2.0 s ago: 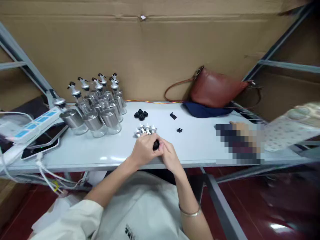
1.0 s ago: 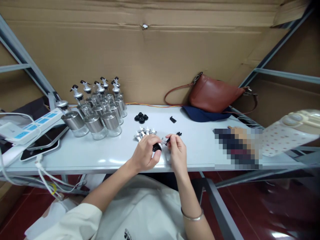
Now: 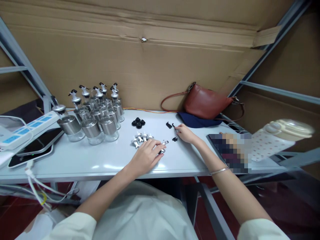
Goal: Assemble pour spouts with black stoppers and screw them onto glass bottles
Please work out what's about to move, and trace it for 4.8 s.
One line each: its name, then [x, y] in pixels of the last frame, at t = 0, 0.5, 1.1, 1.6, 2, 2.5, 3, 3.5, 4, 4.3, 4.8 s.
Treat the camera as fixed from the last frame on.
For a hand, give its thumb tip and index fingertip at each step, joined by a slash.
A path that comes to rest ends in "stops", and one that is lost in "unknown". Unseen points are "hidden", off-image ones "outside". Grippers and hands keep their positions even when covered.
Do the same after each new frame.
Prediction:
silver pour spout body: [162, 146] [162, 147] [163, 149] [164, 152] [162, 150] [161, 150] [162, 150] [162, 150] [160, 151] [162, 151] [166, 152]
small black spout cap: [167, 141] [167, 142] [171, 145] [174, 148] [176, 150] [177, 145] [178, 142] stops
left hand: [163, 153]/[165, 148] [163, 154]/[165, 148] [162, 154]/[164, 152] [164, 158]/[164, 157] [162, 156]/[161, 155] [161, 155]/[160, 155] [162, 156]/[160, 155] [162, 156]/[161, 155] [160, 154]/[163, 151] [156, 154]/[166, 148] [161, 152]/[161, 150]
right hand: [178, 132]/[173, 131] [176, 131]/[169, 127] [171, 147]/[165, 145] [171, 148]/[174, 158] [175, 146]/[176, 157] [188, 140]/[187, 138] [180, 144]/[179, 144] [179, 144]/[176, 143] [164, 145]/[164, 153] [160, 149]/[163, 155] [166, 150]/[165, 157]

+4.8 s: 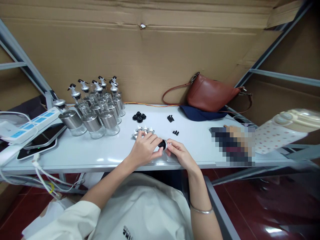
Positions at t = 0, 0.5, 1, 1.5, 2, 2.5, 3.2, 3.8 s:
silver pour spout body: [166, 145] [167, 148] [174, 157] [194, 144] [181, 142] [159, 134] [154, 139] [154, 139]
black ribbed stopper: [162, 144] [163, 147] [168, 156] [146, 118] [145, 120] [145, 121] hidden hidden
left hand: [161, 145]/[161, 143] [160, 147]/[160, 144] [165, 151]/[157, 161] [144, 119]/[144, 119] [143, 119]/[145, 121] [144, 117]/[146, 114] [150, 127]/[152, 128] [151, 129]/[152, 131]
right hand: [166, 143]/[165, 150] [167, 148]/[163, 149] [175, 156]/[171, 155] [197, 147]/[193, 145] [183, 146]/[182, 143] [161, 135]/[162, 139] [154, 143]/[152, 142] [157, 142]/[156, 138]

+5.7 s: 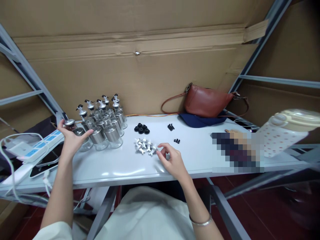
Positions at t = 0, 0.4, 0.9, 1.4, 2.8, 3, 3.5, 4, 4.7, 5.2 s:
glass bottle with steel sleeve: [81, 138] [83, 149] [102, 156] [137, 160] [162, 166] [162, 166] [162, 166] [163, 166] [163, 161] [98, 151]
silver pour spout body: [70, 122] [69, 130] [91, 138] [134, 142] [165, 140] [164, 140] [163, 136] [162, 134] [165, 143] [167, 147]
black ribbed stopper: hidden hidden hidden hidden hidden hidden [163, 145] [164, 143] [175, 150] hidden
black spout lever: hidden [63, 128] [85, 135] [129, 139] [162, 135] [161, 134] [159, 131] [159, 129] [162, 138] [164, 143]
small black spout cap: hidden [65, 123] [90, 129] [135, 132] [168, 127] [168, 127] [166, 126] [164, 125] [175, 141] [170, 142]
left hand: [92, 129]/[66, 120] [75, 135]/[65, 132] [93, 141]/[98, 140] [132, 147]/[138, 139] [163, 146]/[168, 151] [162, 146]/[168, 151] [162, 147]/[168, 149] [163, 148]/[167, 152] [164, 148]/[173, 142] [77, 135]/[92, 130]
right hand: [158, 151]/[158, 149] [161, 149]/[159, 146] [163, 148]/[161, 144] [165, 147]/[162, 145] [168, 144]/[163, 144] [168, 143]/[162, 143] [167, 137]/[163, 142] [167, 131]/[164, 142] [177, 140]/[172, 148] unknown

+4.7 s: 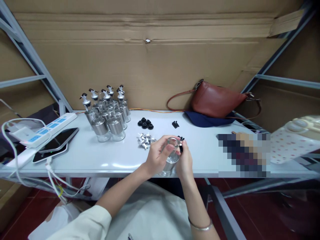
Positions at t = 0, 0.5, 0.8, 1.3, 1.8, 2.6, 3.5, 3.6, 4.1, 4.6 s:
glass bottle with steel sleeve: [169, 159] [103, 142] [82, 137] [86, 130] stops
silver pour spout body: [173, 140] [173, 144] [174, 147] [172, 147] [171, 153] [164, 149] [164, 152] [164, 154] [165, 155] [166, 155]
black ribbed stopper: [181, 148] hidden hidden hidden hidden hidden [160, 156] [161, 158] [162, 158] [163, 160]
black spout lever: [169, 135] [170, 140] [170, 142] [169, 143] [169, 147] [167, 145] hidden hidden hidden [176, 139]
small black spout cap: [182, 139] [176, 139] [173, 140] [172, 139] [169, 144] hidden [170, 147] stops
left hand: [172, 145]/[181, 140] [81, 124]/[97, 119] [63, 114]/[69, 115] [80, 115]/[72, 109] [175, 160]/[173, 150] [166, 153]/[166, 144] [170, 155]/[164, 153] [171, 157]/[165, 158] [173, 159]/[169, 161] [174, 160]/[170, 156]

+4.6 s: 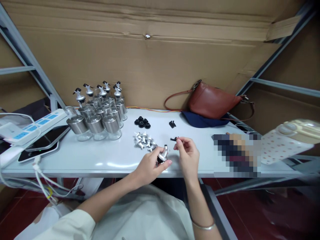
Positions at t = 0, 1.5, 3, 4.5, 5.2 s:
silver pour spout body: [163, 155] [162, 156] [164, 156] [176, 158] [167, 160]
black ribbed stopper: [159, 160] [159, 160] [160, 159] [172, 158] [163, 158]
black spout lever: [174, 139] [175, 124] stops
small black spout cap: [166, 147] hidden [183, 141] stops
left hand: [171, 161]/[166, 156] [168, 159]/[164, 159] [169, 159]/[166, 156] [171, 163]/[170, 156] [159, 153]/[158, 156]
right hand: [178, 139]/[177, 140] [165, 144]/[168, 155] [185, 140]/[182, 142] [176, 152]/[181, 169] [169, 161]/[172, 176]

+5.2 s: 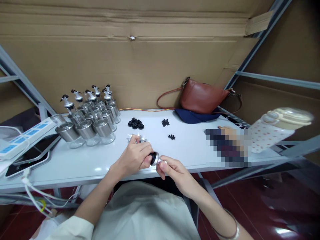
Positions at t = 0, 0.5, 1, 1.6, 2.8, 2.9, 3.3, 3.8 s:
silver pour spout body: [158, 159] [161, 162] [175, 141] [157, 149] [147, 151] [147, 151] [145, 149] [144, 147]
black ribbed stopper: [153, 158] [148, 158] [127, 128] stops
left hand: [149, 153]/[150, 157] [140, 146]/[142, 154] [123, 128]/[126, 129] [128, 126]/[131, 126] [142, 148]/[145, 135] [141, 146]/[145, 135] [146, 150]/[147, 135] [141, 144]/[144, 133]
right hand: [159, 161]/[163, 175] [170, 163]/[163, 162] [181, 146]/[174, 138] [161, 152]/[155, 146] [153, 160]/[147, 152] [154, 160]/[147, 153] [152, 160]/[143, 151] [152, 161]/[144, 148]

